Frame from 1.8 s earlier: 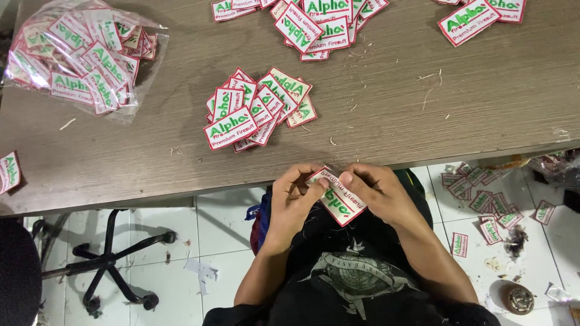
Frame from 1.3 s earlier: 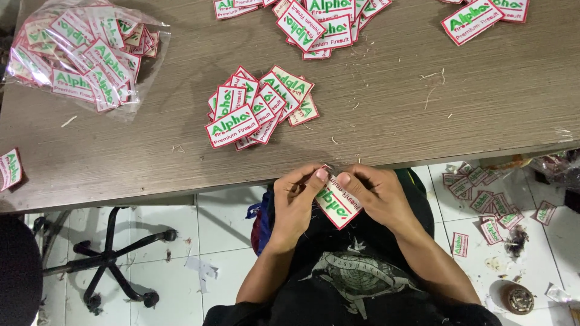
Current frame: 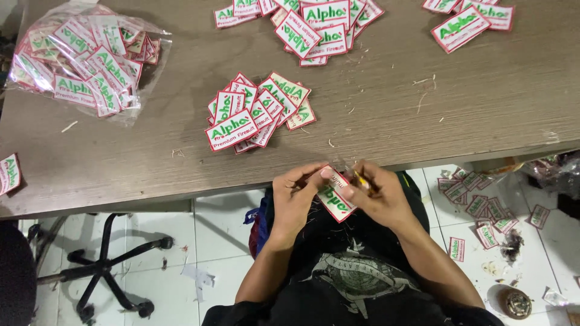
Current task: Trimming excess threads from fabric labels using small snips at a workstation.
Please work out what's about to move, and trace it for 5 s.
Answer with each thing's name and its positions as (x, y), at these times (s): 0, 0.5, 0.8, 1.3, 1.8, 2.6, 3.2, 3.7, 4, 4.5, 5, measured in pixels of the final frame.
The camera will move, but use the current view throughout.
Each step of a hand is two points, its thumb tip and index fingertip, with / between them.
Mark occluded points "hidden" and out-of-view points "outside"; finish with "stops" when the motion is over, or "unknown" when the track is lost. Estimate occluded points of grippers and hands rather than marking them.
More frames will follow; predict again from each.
yellow-handled thread snips: (357, 178) (370, 161) (363, 171) (360, 174) (360, 175) (440, 153) (430, 152) (398, 147) (355, 175) (350, 184) (383, 174)
red-bordered Alpha fabric label: (336, 194) (333, 180) (344, 196) (342, 196) (347, 198) (385, 155) (376, 157) (331, 166) (323, 164) (324, 167) (328, 164)
left hand: (330, 171)/(328, 163) (332, 169)/(334, 168) (346, 185)/(345, 191) (343, 179)/(345, 188) (348, 183)/(350, 183) (327, 171)/(332, 175) (345, 175)/(344, 188) (343, 177)/(335, 165) (342, 174)/(328, 162) (345, 173)/(331, 160) (331, 168)/(324, 156)
right hand: (342, 188)/(349, 186) (374, 168)/(357, 171) (369, 174)/(366, 174) (361, 175)/(364, 186) (368, 174)/(369, 192) (421, 145)/(416, 155) (411, 147)/(405, 159) (422, 144)/(379, 153) (363, 170)/(358, 189) (366, 173)/(362, 192) (363, 169)/(362, 178)

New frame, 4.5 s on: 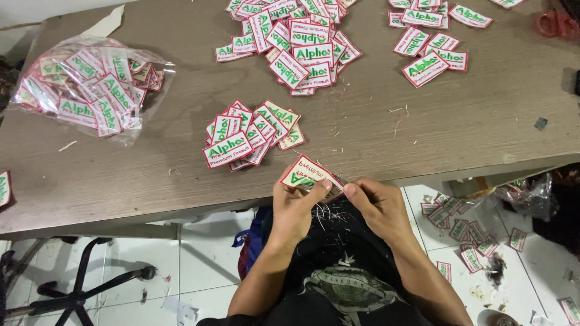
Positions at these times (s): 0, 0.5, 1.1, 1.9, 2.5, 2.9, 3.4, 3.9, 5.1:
yellow-handled thread snips: (335, 194) (364, 184) (378, 165) (381, 170) (358, 187) (342, 185) (358, 196) (371, 182) (347, 142)
red-bordered Alpha fabric label: (312, 178) (316, 176) (326, 181) (328, 169) (326, 188) (325, 203) (329, 191) (341, 181) (313, 69)
left hand: (331, 184)/(318, 172) (319, 180)/(312, 169) (312, 196)/(326, 196) (318, 188)/(313, 177) (317, 180)/(318, 176) (318, 191)/(320, 183) (308, 175)/(310, 171) (339, 220)/(335, 214) (207, 163)/(202, 162)
right hand: (349, 184)/(347, 201) (347, 180)/(346, 188) (352, 174)/(354, 169) (356, 168)/(358, 163) (341, 194)/(354, 182) (337, 189)/(347, 184) (342, 191)/(346, 195) (356, 179)/(358, 192) (326, 142)/(327, 149)

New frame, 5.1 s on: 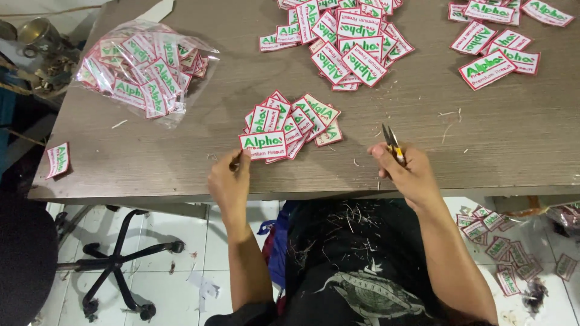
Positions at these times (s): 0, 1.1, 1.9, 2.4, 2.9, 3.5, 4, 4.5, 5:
yellow-handled thread snips: (394, 148) (363, 183) (357, 186) (360, 188) (360, 187) (372, 190) (382, 193) (393, 185) (372, 194)
red-bordered Alpha fabric label: (263, 146) (349, 203) (352, 208) (358, 213) (357, 210) (356, 209) (357, 205) (362, 185) (351, 197)
left hand: (247, 154)/(243, 152) (334, 183)/(336, 181) (341, 186)/(344, 185) (346, 189)/(349, 188) (345, 188)/(347, 187) (348, 187)/(348, 185) (344, 184)/(336, 183) (318, 174)/(313, 153) (339, 186)/(340, 177)
right hand: (371, 145)/(371, 153) (364, 187)/(355, 193) (356, 190)/(355, 205) (361, 192)/(362, 207) (362, 193)/(364, 211) (357, 189)/(359, 210) (363, 194)/(368, 205) (372, 182)/(374, 188) (359, 197)/(373, 187)

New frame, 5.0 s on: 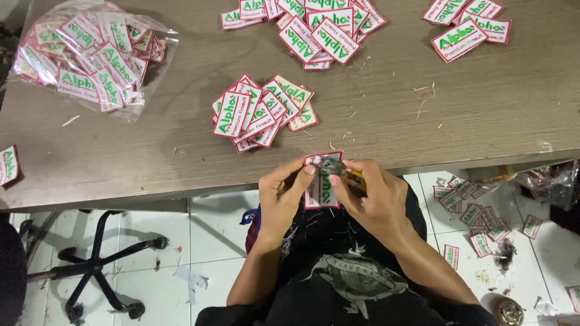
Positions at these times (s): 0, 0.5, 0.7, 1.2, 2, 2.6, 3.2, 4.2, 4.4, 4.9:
yellow-handled thread snips: (346, 174) (343, 174) (355, 175) (364, 181) (365, 183) (368, 167) (395, 149) (370, 155) (377, 157) (379, 160)
red-bordered Alpha fabric label: (324, 180) (325, 189) (322, 190) (324, 200) (321, 196) (331, 178) (351, 151) (320, 154) (324, 156) (332, 171)
left hand: (311, 169)/(312, 160) (320, 176)/(325, 174) (321, 175)/(326, 175) (325, 182)/(324, 185) (321, 180)/(322, 185) (331, 193)/(319, 157) (307, 168)/(309, 166) (311, 161)/(316, 156) (322, 169)/(320, 161) (336, 181)/(332, 179)
right hand: (333, 178)/(346, 167) (337, 179)/(349, 175) (345, 178)/(354, 172) (345, 181)/(347, 184) (346, 181)/(349, 181) (352, 168)/(355, 171) (378, 147)/(380, 153) (355, 162)/(357, 171) (360, 160)/(358, 170) (356, 161)/(357, 164)

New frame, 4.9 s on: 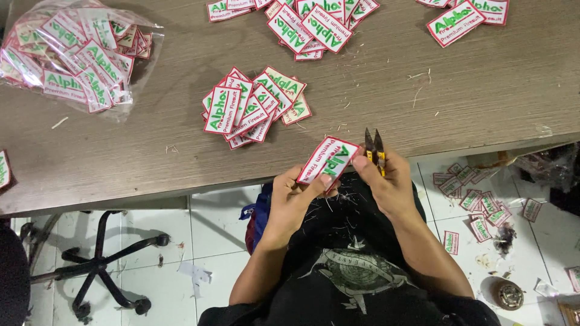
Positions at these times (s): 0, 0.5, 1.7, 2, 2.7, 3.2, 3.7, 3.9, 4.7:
yellow-handled thread snips: (375, 152) (369, 149) (351, 170) (352, 172) (362, 155) (382, 107) (353, 138) (344, 151) (343, 153)
red-bordered Alpha fabric label: (327, 165) (329, 171) (321, 169) (322, 170) (335, 180) (324, 28) stops
red-bordered Alpha fabric label: (222, 110) (222, 110) (222, 110) (222, 110) (222, 110) (222, 110) (260, 120) (301, 131) (300, 140)
left hand: (331, 175)/(327, 173) (329, 170)/(327, 168) (320, 169)/(321, 168) (320, 170)/(322, 169) (328, 185)/(319, 164) (204, 131)/(198, 125) (247, 142)/(243, 136) (290, 150)/(286, 144) (300, 159)/(302, 165)
right hand: (352, 154)/(353, 156) (359, 153)/(353, 158) (342, 175)/(353, 169) (343, 175)/(356, 171) (350, 156)/(352, 155) (367, 111)/(355, 109) (333, 142)/(324, 138) (317, 166)/(319, 151) (347, 156)/(337, 158)

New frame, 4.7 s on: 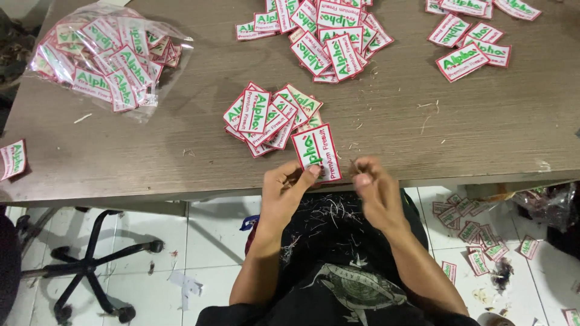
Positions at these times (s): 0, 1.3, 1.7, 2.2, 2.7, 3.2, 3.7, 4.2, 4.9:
yellow-handled thread snips: (357, 168) (346, 179) (345, 178) (368, 177) (372, 177) (367, 180) (358, 181) (388, 180) (381, 181)
red-bordered Alpha fabric label: (316, 154) (324, 164) (323, 163) (328, 165) (335, 184) (328, 184) (331, 186) (336, 181) (332, 173)
left hand: (316, 171)/(318, 177) (323, 177)/(316, 152) (323, 175)/(316, 152) (330, 175)/(324, 162) (346, 186)/(341, 176) (331, 184)/(329, 179) (334, 186)/(333, 180) (313, 172)/(331, 172) (282, 158)/(257, 135)
right hand: (361, 172)/(350, 173) (341, 184)/(350, 173) (346, 181)/(352, 177) (354, 175)/(355, 165) (347, 174)/(348, 173) (377, 177)/(359, 183) (356, 182)/(354, 202) (345, 189)/(371, 194) (349, 182)/(370, 192)

